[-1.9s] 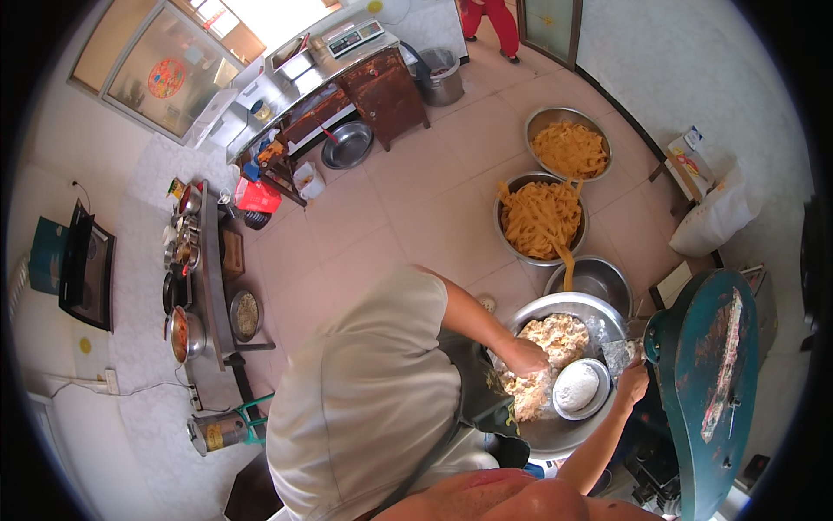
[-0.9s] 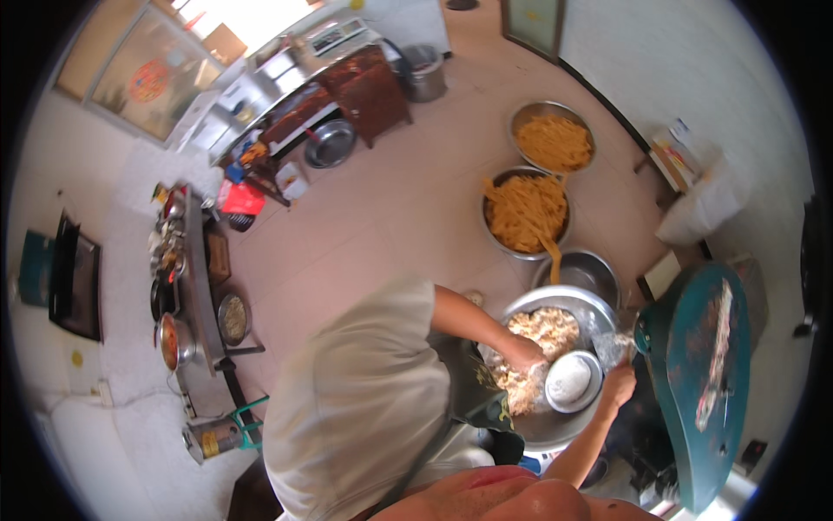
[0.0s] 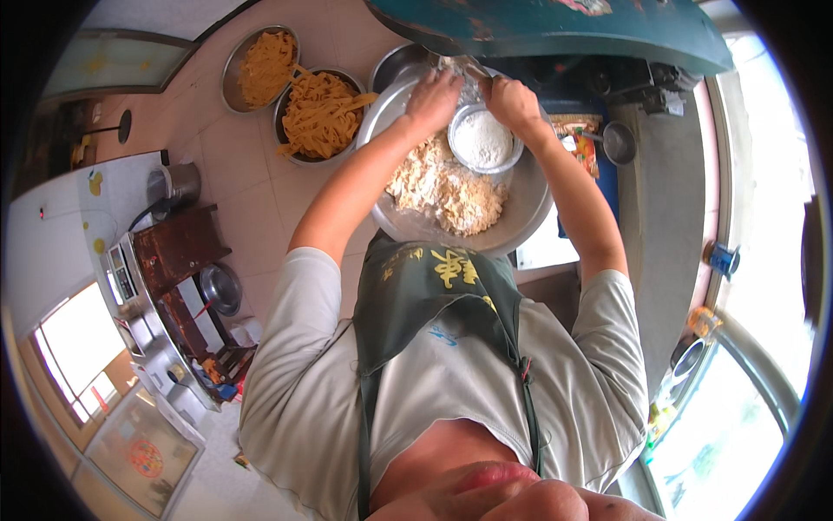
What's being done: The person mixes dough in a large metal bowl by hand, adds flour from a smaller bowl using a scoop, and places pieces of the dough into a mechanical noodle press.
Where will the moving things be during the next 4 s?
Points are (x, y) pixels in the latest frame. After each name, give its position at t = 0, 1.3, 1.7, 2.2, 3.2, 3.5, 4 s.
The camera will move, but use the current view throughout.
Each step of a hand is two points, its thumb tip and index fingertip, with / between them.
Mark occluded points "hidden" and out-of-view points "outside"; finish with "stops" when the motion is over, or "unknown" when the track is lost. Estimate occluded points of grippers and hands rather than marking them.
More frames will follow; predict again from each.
small metal bowl of flour: (485, 138) (474, 150) (492, 146) (509, 154) (513, 146) (510, 148) (504, 152)
short wooden stick: (476, 74) (519, 155) (533, 148) (554, 165) (557, 158) (555, 159) (547, 158)
left hand: (446, 94)/(458, 78) (498, 168)/(497, 166) (478, 168)/(481, 165) (419, 167)/(421, 156) (459, 212)/(475, 209) (423, 137)/(435, 121) (396, 179)/(406, 167)
right hand: (484, 81)/(496, 96) (503, 166)/(502, 162) (512, 161)/(508, 158) (537, 175)/(539, 170) (542, 167)/(542, 164) (540, 166)/(540, 164) (531, 169)/(531, 167)

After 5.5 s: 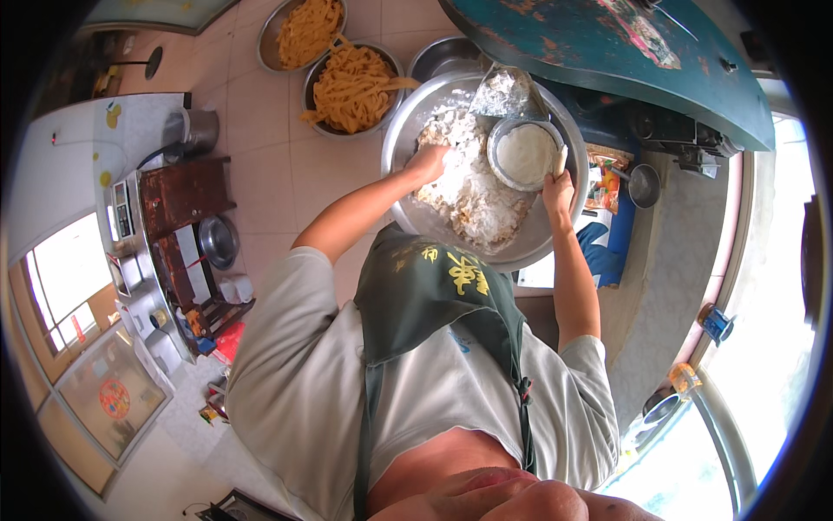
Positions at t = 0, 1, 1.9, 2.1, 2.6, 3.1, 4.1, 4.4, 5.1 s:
short wooden stick: (561, 162) (518, 74) (521, 112) (526, 126) (526, 130) (518, 107) (502, 77) (510, 80) (513, 81)
left hand: (445, 161)/(454, 153) (482, 155)/(479, 154) (454, 160)/(460, 157) (444, 169)/(458, 160) (487, 140)/(495, 125) (487, 114)/(503, 103) (479, 158)/(483, 139) (460, 186)/(466, 166) (485, 150)/(496, 130)
right hand: (551, 173)/(556, 174) (522, 89)/(521, 82) (528, 125)/(533, 123) (532, 140)/(534, 139) (534, 148)/(538, 150) (525, 109)/(535, 118) (505, 81)/(520, 94) (509, 84)/(524, 100) (515, 84)/(523, 100)

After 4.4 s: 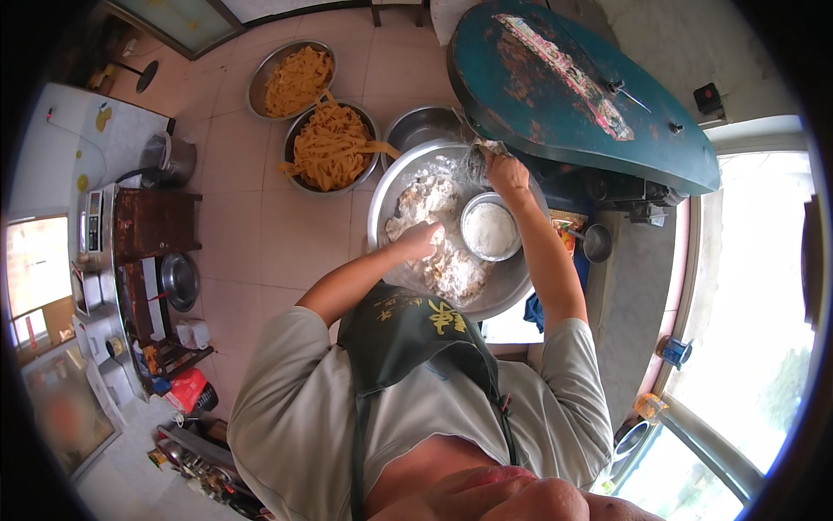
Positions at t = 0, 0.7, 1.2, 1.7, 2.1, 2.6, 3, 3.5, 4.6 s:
short wooden stick: (488, 152) (490, 153) (487, 167) (500, 180) (491, 161) (496, 153) stops
left hand: (433, 247)/(440, 229) (461, 214)/(472, 197) (426, 196)/(437, 183) (443, 202)/(448, 191) (439, 208)/(437, 202) (449, 211)/(446, 211) (450, 221)/(451, 218) (441, 216)/(443, 205) (460, 229)/(462, 208)
right hand: (488, 156)/(497, 171) (492, 156)/(497, 171) (493, 170)/(500, 185) (504, 179)/(512, 183) (495, 160)/(500, 174) (492, 152)/(510, 164) (501, 152)/(509, 152) (495, 157)/(497, 152) (487, 155)/(502, 166)

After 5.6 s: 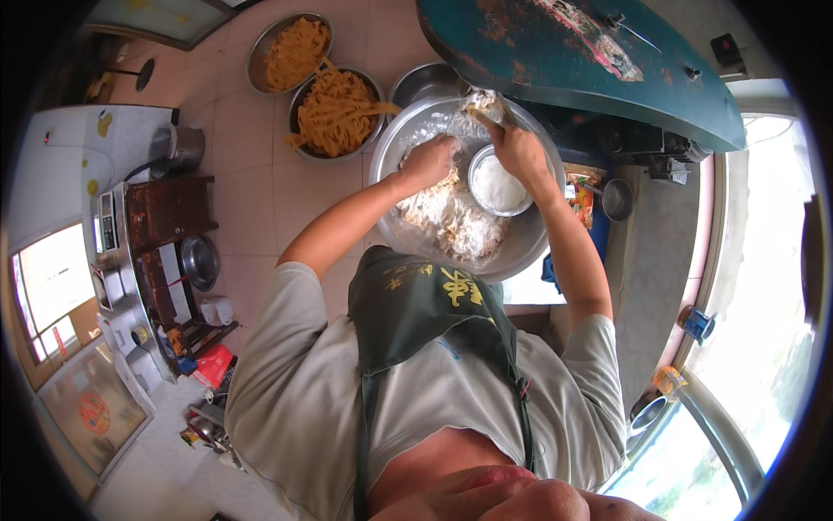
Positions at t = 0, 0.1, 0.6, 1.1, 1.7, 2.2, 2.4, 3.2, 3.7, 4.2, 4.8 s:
short wooden stick: (482, 119) (483, 118) (489, 123) (497, 104) (488, 104) (495, 113) (495, 106) (502, 99) (497, 107) stops
crumbly floured dough: (449, 208) (451, 209) (449, 209) (451, 205) (452, 202) (451, 203) (451, 205) (456, 194) (451, 190) (454, 188) (449, 206)
left hand: (452, 159)/(461, 139) (447, 173)/(456, 160) (439, 171)/(448, 156) (443, 193)/(453, 178) (451, 201)/(454, 195) (446, 194)/(448, 192) (437, 201)/(446, 190) (461, 204)/(459, 204) (456, 202)/(454, 201) (453, 193)/(449, 192) (443, 210)/(441, 208)
right hand: (492, 126)/(507, 137) (487, 121)/(505, 134) (492, 122)/(508, 137) (496, 107)/(509, 123) (489, 108)/(508, 123) (492, 108)/(511, 124) (494, 108)/(512, 125) (505, 103)/(512, 104) (494, 106)/(509, 110) (492, 98)/(507, 101) (492, 105)/(507, 116)

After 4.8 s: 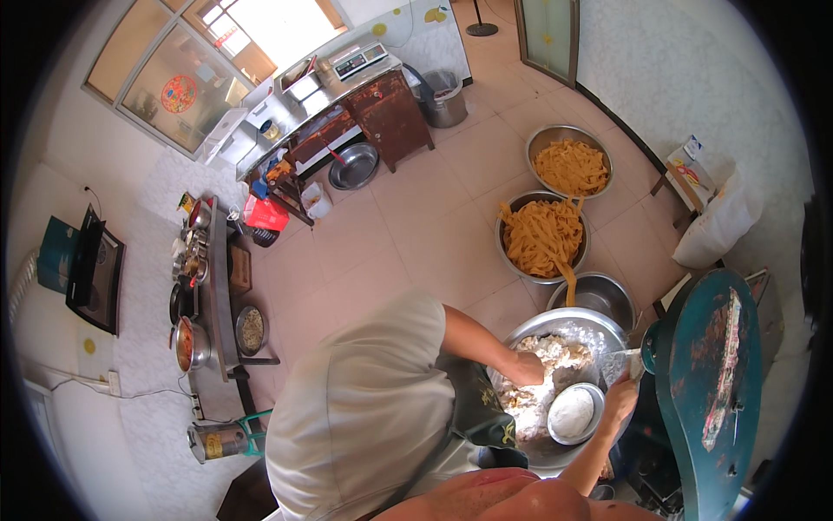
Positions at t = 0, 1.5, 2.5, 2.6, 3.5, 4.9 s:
short wooden stick: (627, 370) (626, 369) (630, 367) (627, 369) (629, 361) (564, 389)
left hand: (529, 381)/(530, 379) (523, 356)/(543, 348) (538, 353)/(558, 345) (538, 352)/(557, 344) (533, 358)/(552, 359) (552, 366)/(563, 355)
right hand: (629, 368)/(625, 383) (628, 371)/(618, 386) (629, 365)/(620, 381) (629, 364)/(621, 380) (629, 364)/(622, 379) (558, 404)/(554, 407)

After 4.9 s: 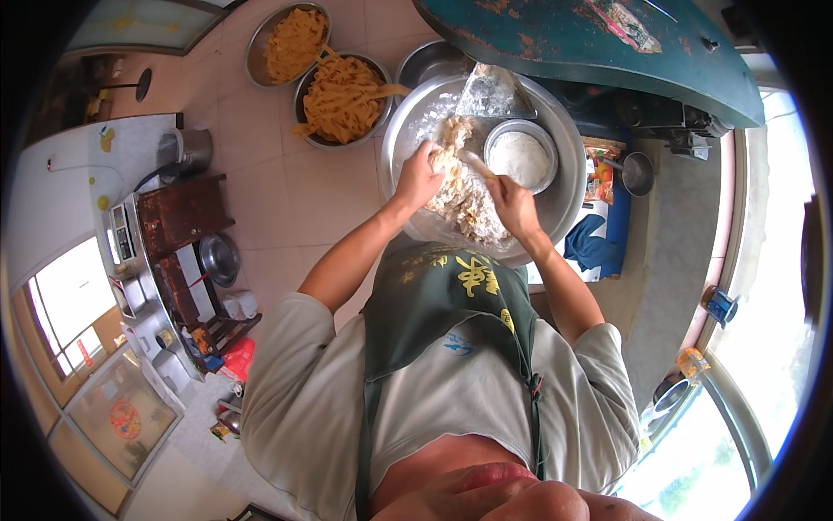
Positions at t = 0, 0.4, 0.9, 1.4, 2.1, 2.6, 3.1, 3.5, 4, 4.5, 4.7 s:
short wooden stick: (479, 167) (518, 119) (497, 91) (521, 94) (519, 91) (504, 78) (507, 72) (513, 84) (504, 88) (498, 73) (511, 70)
crumbly floured dough: (459, 189) (471, 202) (462, 198) (468, 201) (471, 192) (473, 192) (470, 190) (470, 190) (472, 192) (473, 198) (475, 201)
left hand: (445, 170)/(438, 153) (488, 103)/(497, 80) (417, 165)/(423, 155) (453, 178)/(451, 177) (465, 180)/(465, 178) (458, 177)/(456, 161) (457, 192)/(460, 166) (458, 164)/(456, 143) (459, 127)/(456, 123) (454, 156)/(452, 157) (479, 158)/(475, 154)
right hand: (491, 182)/(495, 185) (530, 137)/(537, 144) (500, 97)/(517, 113) (522, 100)/(531, 97) (515, 92)/(534, 96) (503, 83)/(520, 86) (507, 78)/(529, 92) (515, 89)/(531, 91) (506, 92)/(521, 94) (502, 81)/(514, 90) (524, 101)/(523, 89)

